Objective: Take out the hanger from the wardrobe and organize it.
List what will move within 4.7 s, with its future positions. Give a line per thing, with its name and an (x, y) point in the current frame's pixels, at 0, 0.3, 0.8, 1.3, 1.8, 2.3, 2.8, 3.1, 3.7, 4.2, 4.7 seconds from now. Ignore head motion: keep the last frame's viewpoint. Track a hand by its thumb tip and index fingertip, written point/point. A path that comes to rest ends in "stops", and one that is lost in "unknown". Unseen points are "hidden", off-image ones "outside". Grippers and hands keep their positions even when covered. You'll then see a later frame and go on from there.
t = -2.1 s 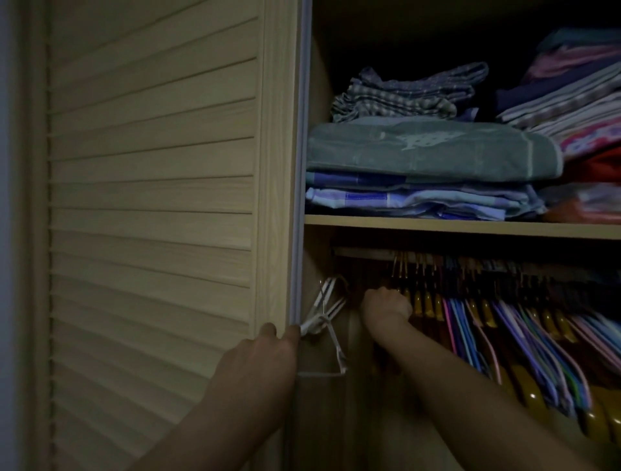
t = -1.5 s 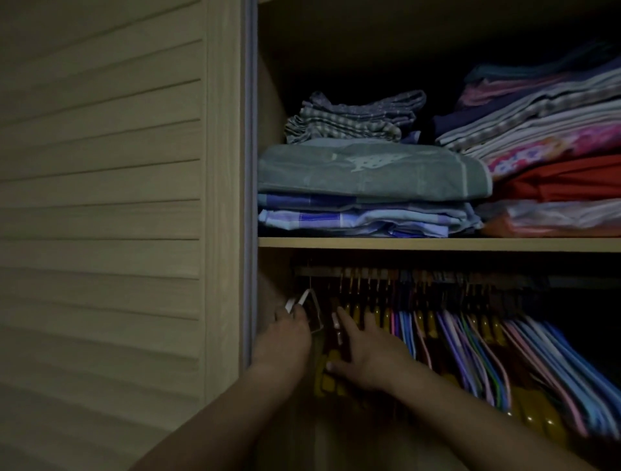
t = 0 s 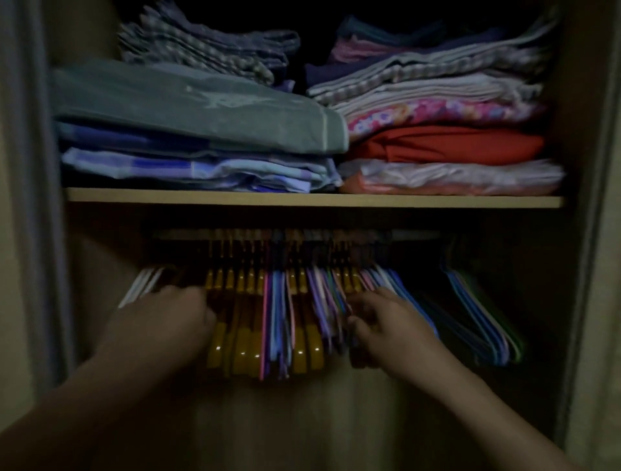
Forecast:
bunch of white hangers: (139, 289) (146, 302) stops
purple wire hanger: hidden (422, 310) (414, 317) (446, 295) (459, 295) (462, 310) stops
pink wire hanger: hidden hidden hidden (426, 306) (426, 306) (418, 305) (437, 262) (439, 287) outside outside outside
left hand: (216, 300)/(205, 306) (336, 271)/(336, 241) (352, 247)/(363, 189) (359, 244)/(363, 187) (362, 244)/(364, 187) (363, 241)/(367, 185) (370, 242)/(367, 187) (365, 243)/(367, 186) outside outside outside
right hand: (345, 316)/(341, 299) (449, 326)/(445, 327) (427, 330)/(425, 339) (486, 317)/(467, 291) (479, 315)/(479, 299) (425, 320)/(428, 333) (460, 237)/(461, 254) (456, 268)/(459, 283) (509, 447)/outside outside outside

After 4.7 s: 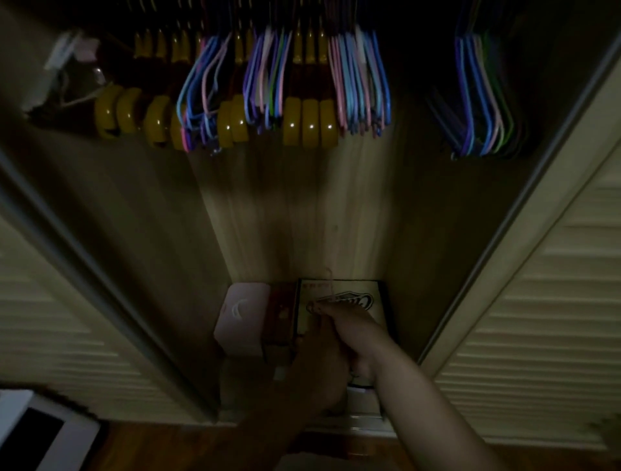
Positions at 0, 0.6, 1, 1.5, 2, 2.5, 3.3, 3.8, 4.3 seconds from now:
pink wire hanger: (328, 316) (431, 147) (444, 54) (438, 58) (449, 30) (453, 91) stops
blue wire hanger: hidden hidden hidden (383, 68) (383, 68) (379, 70) (403, 42) (357, 306) (320, 302)
left hand: (339, 332)/(330, 299) outside outside outside outside outside outside (343, 238)/(344, 226) (232, 342)/(239, 359)
right hand: (309, 304)/(303, 314) (449, 172)/(440, 189) (462, 63)/(449, 78) (453, 69)/(454, 40) (431, 39)/(436, 20) (383, 90)/(389, 69) (436, 13)/outside (410, 237)/(397, 236) (444, 237)/(432, 225)

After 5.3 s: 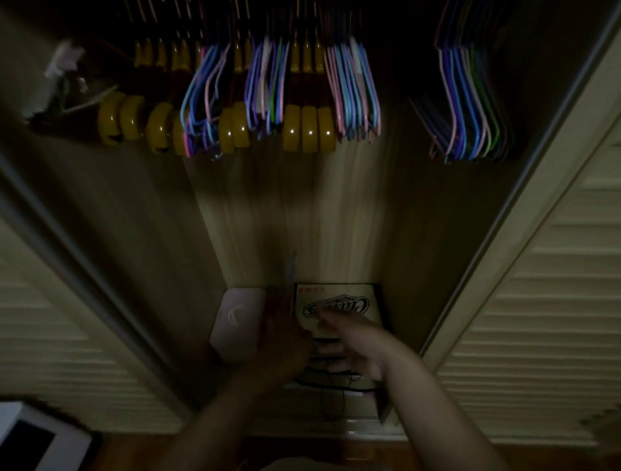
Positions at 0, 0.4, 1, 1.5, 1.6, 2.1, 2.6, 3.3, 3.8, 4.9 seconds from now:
blue wire hanger: (293, 311) (381, 222) (429, 78) (426, 70) (424, 71) (438, 49) (439, 103) stops
pink wire hanger: hidden hidden hidden hidden hidden (370, 69) (369, 76) (393, 18) (396, 78) (285, 313)
right hand: (316, 308)/(312, 319) (392, 242)/(386, 252) (446, 102)/(444, 110) (438, 85)/(445, 36) (439, 89)/(434, 38) (403, 54)/(399, 55) (368, 88)/(362, 95) (411, 6)/outside (413, 79)/(407, 73) (397, 298)/(389, 296)

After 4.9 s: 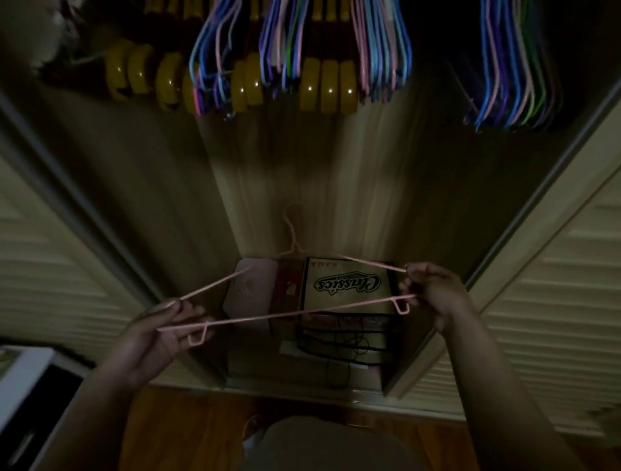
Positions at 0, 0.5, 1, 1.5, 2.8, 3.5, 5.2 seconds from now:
pink wire hanger: (294, 284) (310, 301) (406, 178) (465, 12) outside (476, 58) (476, 58)
blue wire hanger: hidden hidden hidden (407, 14) (407, 14) (404, 20) (337, 270)
left hand: (182, 306)/(191, 310) (296, 281)/(298, 276) (344, 129)/(350, 115) outside outside outside (266, 343)/(271, 340)
right hand: (411, 276)/(403, 273) (323, 277)/(308, 297) (426, 193)/(414, 204) (476, 39)/(454, 58) outside (412, 27)/(416, 10) (449, 195)/(434, 185)

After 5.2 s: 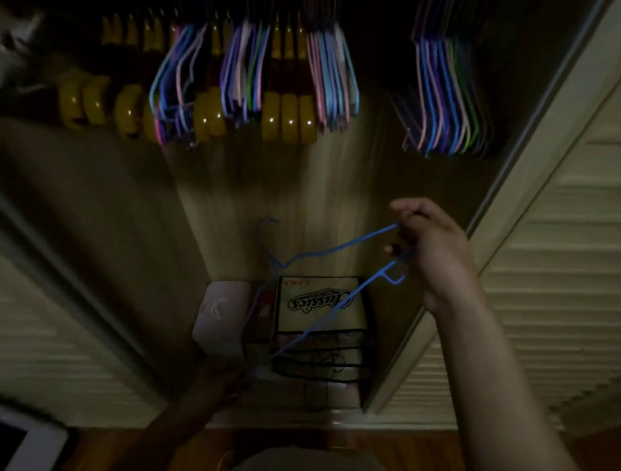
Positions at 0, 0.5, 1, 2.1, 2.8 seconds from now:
blue wire hanger: (306, 291) (260, 318) (328, 251) (414, 40) (404, 28)
light blue wire hanger: hidden (354, 77) (354, 77) (354, 77) (346, 65)
left hand: (237, 372)/(243, 367) (154, 336)/(159, 355) (346, 321)/(337, 295) outside outside
right hand: (403, 216)/(389, 208) (376, 310)/(376, 313) (326, 277)/(313, 287) (423, 73)/(418, 98) (338, 56)/(345, 73)

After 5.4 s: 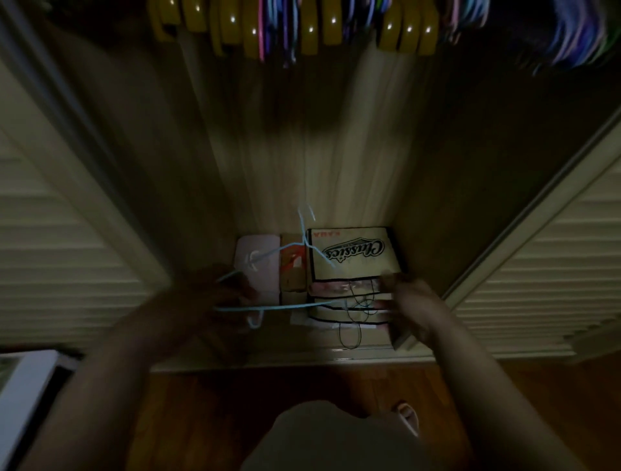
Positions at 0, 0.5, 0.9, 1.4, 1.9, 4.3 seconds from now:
light blue wire hanger: (303, 275) (416, 237) (540, 32) outside outside hidden
left hand: (262, 304)/(255, 298) (408, 312)/(411, 254) outside outside outside (199, 312)/(204, 327)
right hand: (384, 275)/(374, 285) (395, 238)/(382, 245) (559, 70)/(526, 84) outside outside (377, 251)/(367, 253)

